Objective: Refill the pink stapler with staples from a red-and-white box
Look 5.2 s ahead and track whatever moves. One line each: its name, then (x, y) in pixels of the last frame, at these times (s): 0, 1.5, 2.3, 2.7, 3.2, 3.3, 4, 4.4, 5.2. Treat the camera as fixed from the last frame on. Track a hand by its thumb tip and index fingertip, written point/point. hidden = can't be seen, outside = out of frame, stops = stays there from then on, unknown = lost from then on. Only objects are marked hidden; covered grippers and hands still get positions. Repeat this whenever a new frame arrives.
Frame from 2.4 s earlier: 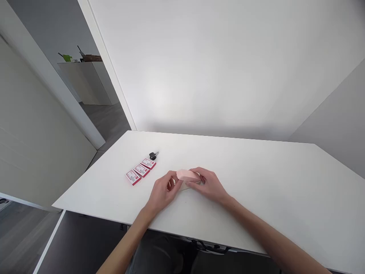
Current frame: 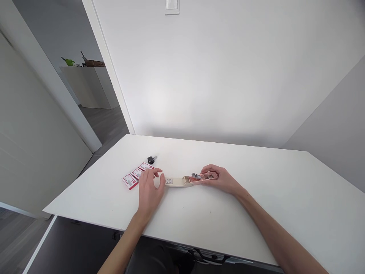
red-and-white staple box: (145, 167) (133, 164) (146, 168) (145, 172) (204, 197) (204, 196) (211, 200) (205, 192) (202, 188)
left hand: (162, 175)/(161, 173) (135, 167)/(126, 163) (150, 174)/(140, 165) (148, 178)/(136, 171) (207, 211)/(199, 188) (209, 210)/(200, 188) (209, 204)/(203, 195) (202, 194)/(198, 191) (198, 196)/(191, 182)
right hand: (203, 183)/(203, 175) (205, 171)/(202, 168) (204, 171)/(202, 170) (209, 168)/(207, 169) (214, 195)/(209, 196) (211, 200)/(205, 196) (215, 198)/(207, 199) (214, 203)/(205, 190) (217, 190)/(209, 184)

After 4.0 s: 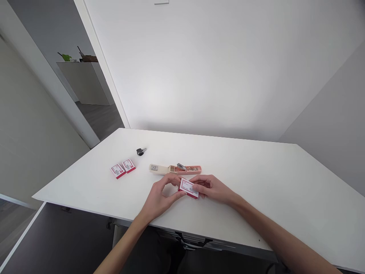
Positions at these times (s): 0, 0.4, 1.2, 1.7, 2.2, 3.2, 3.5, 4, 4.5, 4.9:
red-and-white staple box: (189, 188) (184, 180) (181, 177) (181, 185) (184, 184) (182, 182) (172, 175) (179, 178) (186, 180) (190, 186)
left hand: (186, 191)/(181, 183) (180, 182)/(178, 180) (176, 184)/(170, 171) (178, 186)/(177, 175) (178, 185)/(181, 176) (179, 185)/(180, 176) (168, 179)/(163, 168) (172, 183)/(166, 170) (178, 186)/(182, 170) (185, 192)/(186, 175)
right hand: (193, 186)/(186, 187) (192, 191)/(186, 179) (196, 179)/(190, 174) (191, 196)/(187, 187) (190, 192)/(188, 192) (193, 187)/(192, 190) (194, 187)/(194, 190) (197, 177)/(194, 186) (198, 181)/(196, 187) (199, 191)/(199, 193)

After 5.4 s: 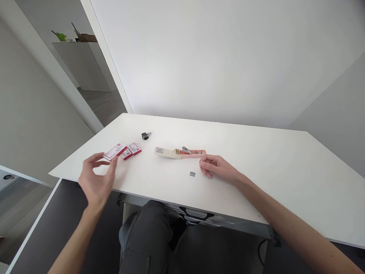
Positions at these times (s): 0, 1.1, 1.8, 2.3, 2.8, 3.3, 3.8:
red-and-white staple box: (115, 152) (123, 158) stops
strip of staples: (192, 174) (192, 174) (194, 162) (201, 154) (203, 155) (203, 159) (206, 161)
left hand: (116, 158)/(102, 153) (158, 161)/(155, 150) (168, 161)/(168, 148) (170, 163)/(171, 150) stops
right hand: (200, 164)/(204, 170) (195, 179)/(196, 172) (196, 164)/(196, 165) (202, 155)/(200, 156) (204, 156)/(197, 152) (203, 159)/(198, 154) (204, 155)/(201, 159)

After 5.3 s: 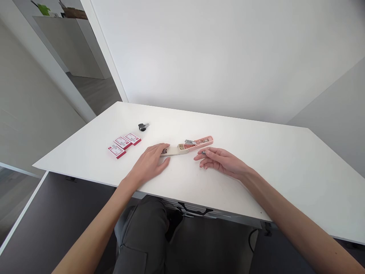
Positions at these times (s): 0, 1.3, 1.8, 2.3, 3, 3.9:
pink stapler: (185, 147) (192, 160) (192, 160) (191, 154) (198, 157) (192, 154)
left hand: (169, 158)/(171, 146) (175, 166)/(182, 159) (175, 166)/(182, 160) (173, 160)/(176, 155) (195, 168)/(192, 147) (188, 160)/(188, 146)
right hand: (206, 151)/(198, 154) (204, 155)/(201, 156) (202, 158)/(199, 157) (215, 140)/(209, 146) (205, 154)/(203, 145) (205, 153)/(202, 140)

